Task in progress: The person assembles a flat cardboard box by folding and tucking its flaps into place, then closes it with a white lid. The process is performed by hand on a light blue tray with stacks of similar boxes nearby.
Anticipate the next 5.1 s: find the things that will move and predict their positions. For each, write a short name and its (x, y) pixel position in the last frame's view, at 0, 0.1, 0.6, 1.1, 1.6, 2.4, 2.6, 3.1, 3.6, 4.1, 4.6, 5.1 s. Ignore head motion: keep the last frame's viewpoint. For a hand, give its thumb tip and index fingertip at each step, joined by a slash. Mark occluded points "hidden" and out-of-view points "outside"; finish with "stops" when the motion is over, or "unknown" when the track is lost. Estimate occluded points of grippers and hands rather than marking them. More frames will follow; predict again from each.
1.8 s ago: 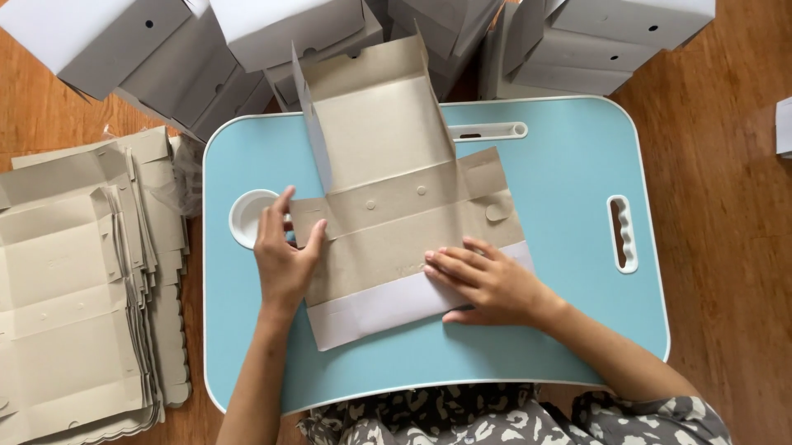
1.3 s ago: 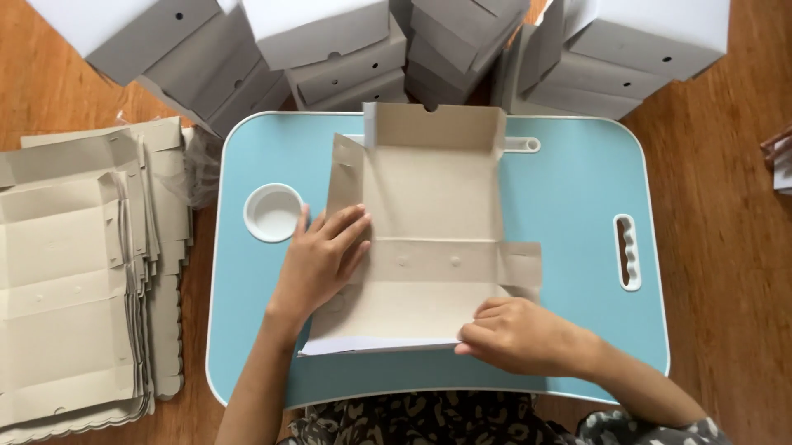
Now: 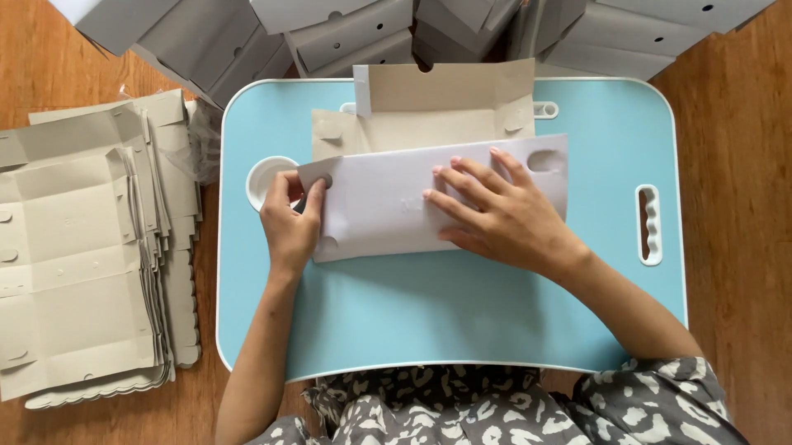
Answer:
white and tan folding cardboard box: (427, 173) (422, 167) (413, 160) (423, 151) (423, 154) (426, 160) (423, 178) (396, 282) (406, 242) (411, 231) (436, 210) (445, 231)
left hand: (323, 182)/(310, 181) (318, 181)/(297, 163) (419, 240)/(409, 185) (390, 214)/(345, 162) (429, 227)/(409, 166) (284, 156)/(283, 134) (284, 153)/(310, 148) (326, 208)/(317, 157) (303, 190)/(307, 170) (306, 245)/(326, 182) (386, 211)/(367, 186) (423, 243)/(428, 240)
right hand: (438, 225)/(426, 189) (437, 229)/(422, 197) (431, 236)/(414, 197) (459, 209)/(457, 156) (439, 224)/(429, 173) (512, 180)/(524, 120) (526, 232)/(506, 204) outside (443, 289)/(426, 211) (453, 260)/(447, 186) (482, 185)/(457, 178) (437, 233)/(421, 214)

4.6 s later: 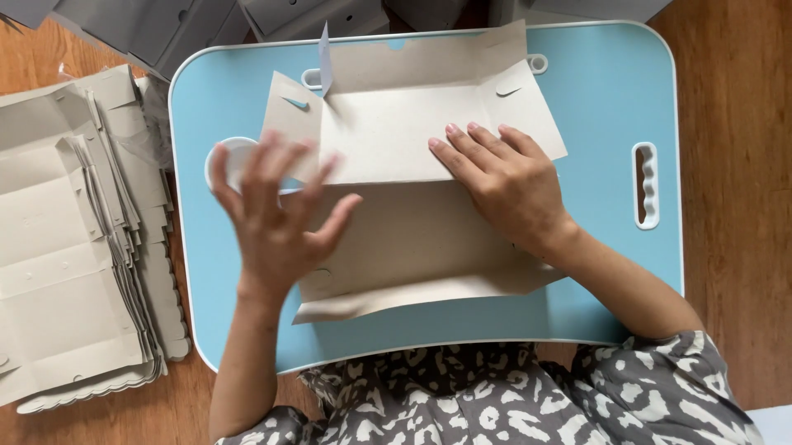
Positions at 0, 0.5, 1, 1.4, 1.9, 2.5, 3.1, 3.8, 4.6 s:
white and tan folding cardboard box: (415, 183) (426, 206) (422, 195) (408, 188) (425, 215) (409, 260) (411, 256) (416, 255) (421, 254)
left hand: (359, 188)/(333, 162) (402, 221)/(408, 218) (375, 195)/(384, 189) (316, 167)/(311, 154) (322, 189)/(306, 194) (366, 148)/(314, 79) (279, 128)/(328, 101) (336, 187)/(354, 124) (427, 183)/(419, 123)
right hand: (464, 152)/(436, 146) (418, 209)/(399, 189) (456, 187)/(429, 156) (512, 153)/(492, 111) (527, 106)/(560, 23) (502, 138)/(490, 86) (508, 118)/(499, 112) (476, 167)/(463, 146) (439, 181)/(432, 123)

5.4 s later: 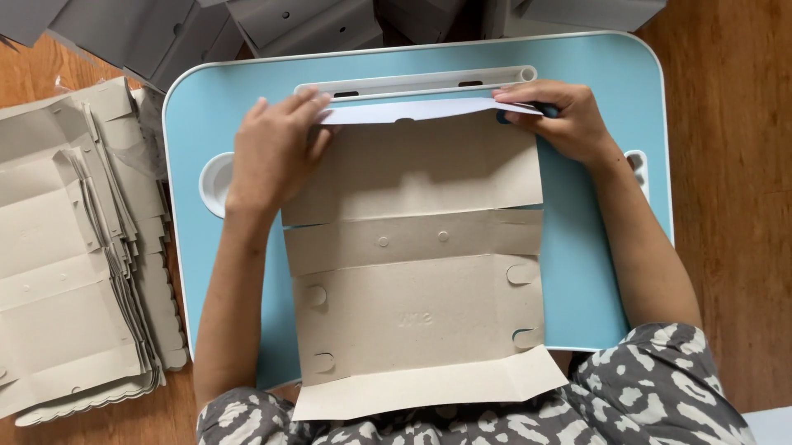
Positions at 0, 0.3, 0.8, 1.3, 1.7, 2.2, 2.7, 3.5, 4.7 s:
white and tan folding cardboard box: (415, 247) (426, 234) (445, 193) (514, 162) (495, 146) (491, 149) (493, 150) (515, 159) (508, 161)
left hand: (324, 129)/(327, 97) (377, 196)/(365, 119) (502, 376)/(544, 370) (426, 290)/(422, 295) (412, 267)/(403, 266) (411, 271)/(414, 264) (412, 278)/(429, 272) (430, 284)/(441, 278) (442, 290)/(440, 282)
right hand: (508, 116)/(500, 99) (523, 92)/(527, 82) (588, 126)/(583, 95) (587, 221)/(598, 157) (426, 298)/(429, 267) (427, 299)/(421, 291) (444, 308)/(439, 307) (456, 308)/(455, 316) (445, 285)/(439, 292)

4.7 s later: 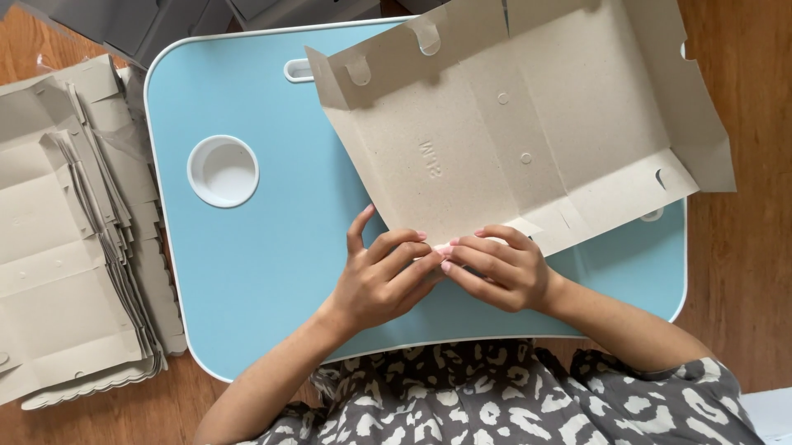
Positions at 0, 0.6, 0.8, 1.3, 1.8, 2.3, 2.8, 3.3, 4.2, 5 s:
white and tan folding cardboard box: (515, 129) (482, 118) (468, 110) (473, 119) (461, 107) (466, 103) (469, 104) (457, 117) (429, 134) (423, 131)
left hand: (444, 266)/(442, 257) (391, 239)/(389, 241) (366, 233)/(368, 235) (408, 250)/(419, 249) (423, 255)/(422, 244) (456, 225)/(481, 186) (457, 223)/(493, 187) (460, 231)/(492, 209) (444, 228)/(462, 223) (463, 245)/(475, 231)
right hand: (447, 260)/(441, 268) (471, 267)/(476, 187) (515, 215)/(504, 197) (505, 201)/(527, 204) (473, 240)/(466, 228) (487, 227)/(484, 230) (477, 231)/(470, 234) (481, 239)/(487, 251) (475, 249)/(481, 253) (486, 226)/(492, 242)

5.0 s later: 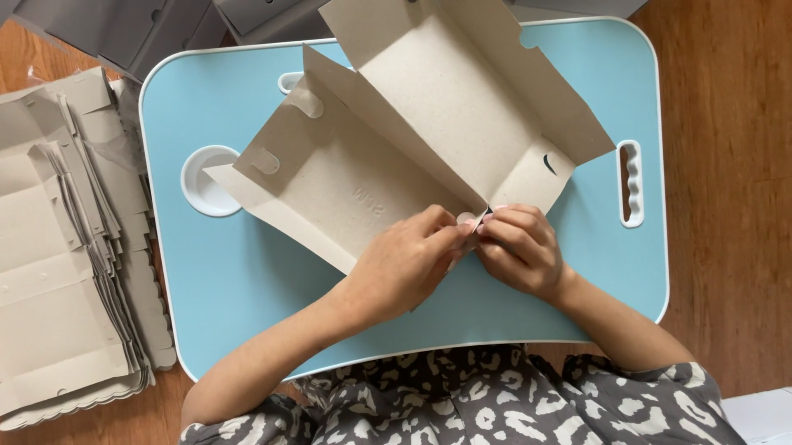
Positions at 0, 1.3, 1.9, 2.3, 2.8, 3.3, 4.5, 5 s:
white and tan folding cardboard box: (415, 138) (403, 134) (360, 129) (344, 119) (356, 136) (353, 137) (348, 155) (354, 154)
left hand: (455, 249)/(466, 234) (367, 250)/(387, 240) (416, 217)/(416, 221) (379, 196)/(388, 191) (388, 224)/(403, 222) (408, 231)/(425, 226) (475, 211)/(485, 212) (481, 213)/(490, 205)
right hand: (477, 230)/(483, 245) (478, 222)/(464, 207) (485, 226)/(486, 192) (563, 192)/(543, 183) (568, 162)/(600, 157) (503, 195)/(503, 198) (497, 220)/(502, 243) (502, 223)/(508, 243)

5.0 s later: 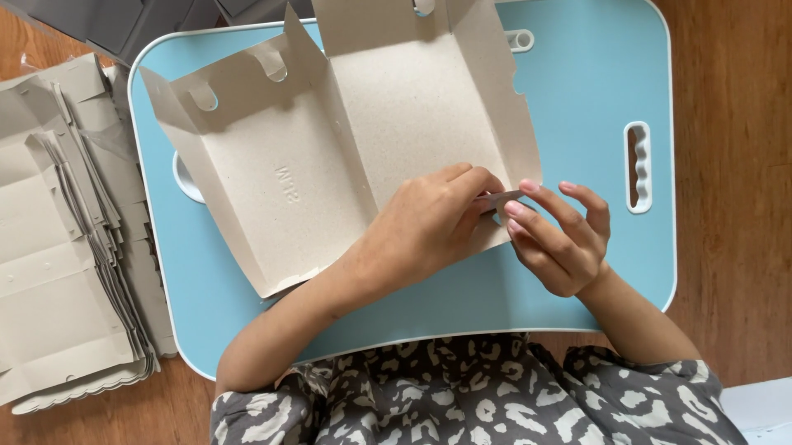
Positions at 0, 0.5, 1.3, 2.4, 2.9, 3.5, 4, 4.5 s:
white and tan folding cardboard box: (353, 142) (347, 148) (349, 144) (344, 153) (378, 166) (480, 106) (456, 63) (449, 82)
left hand: (486, 203)/(495, 195) (503, 229)/(503, 200) (499, 224)/(504, 211) (482, 249)/(480, 227) (457, 298)/(462, 301) (348, 179)/(343, 192) (280, 110)/(326, 75) (439, 240)/(432, 234)
right hand: (507, 214)/(514, 234) (511, 205)/(514, 215) (515, 210)/(518, 224) (498, 214)/(506, 204) (568, 226)/(553, 185) outside/(731, 142) (533, 181)/(504, 189) (476, 203)/(474, 208)

